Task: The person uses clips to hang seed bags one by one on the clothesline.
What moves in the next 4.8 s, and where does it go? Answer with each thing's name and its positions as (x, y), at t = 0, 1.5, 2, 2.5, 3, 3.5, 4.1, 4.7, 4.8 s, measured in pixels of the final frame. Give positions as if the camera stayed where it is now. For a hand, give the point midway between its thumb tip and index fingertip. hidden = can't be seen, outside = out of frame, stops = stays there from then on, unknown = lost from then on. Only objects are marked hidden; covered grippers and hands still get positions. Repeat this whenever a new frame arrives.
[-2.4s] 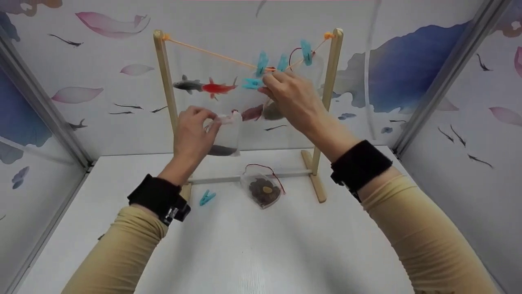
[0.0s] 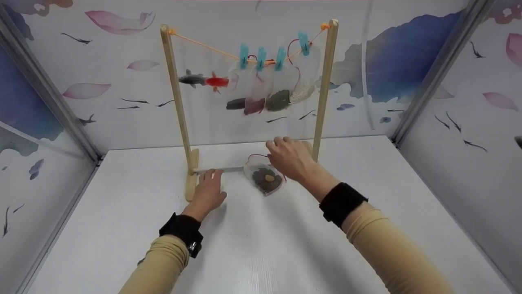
blue clothespin: hidden (270, 205) (268, 210) (272, 203) (273, 202) (278, 199) (288, 192) (286, 194) (283, 193)
left hand: (227, 181) (275, 207) (279, 209) (280, 202) (278, 200) (272, 193) (253, 176) (254, 173) (251, 169)
right hand: (275, 153) (279, 210) (286, 214) (286, 206) (284, 207) (289, 202) (301, 198) (298, 198) (295, 198)

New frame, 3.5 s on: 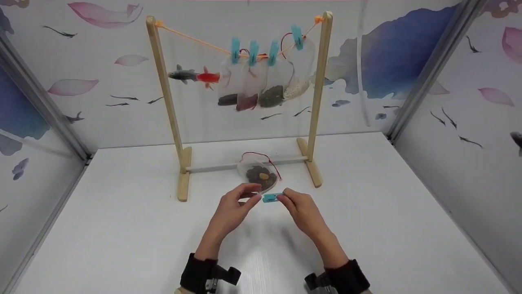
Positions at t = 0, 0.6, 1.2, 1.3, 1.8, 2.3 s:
blue clothespin: (272, 198) (283, 191) (280, 192) (277, 192) (264, 152) (240, 89)
mesh bag of large brown seeds: (259, 173) (259, 173) (261, 176) (257, 175) (217, 153) (198, 101)
left hand: (265, 192) (247, 174) (248, 171) (245, 167) (223, 136) (202, 79)
right hand: (283, 201) (295, 196) (292, 197) (290, 196) (276, 159) (252, 97)

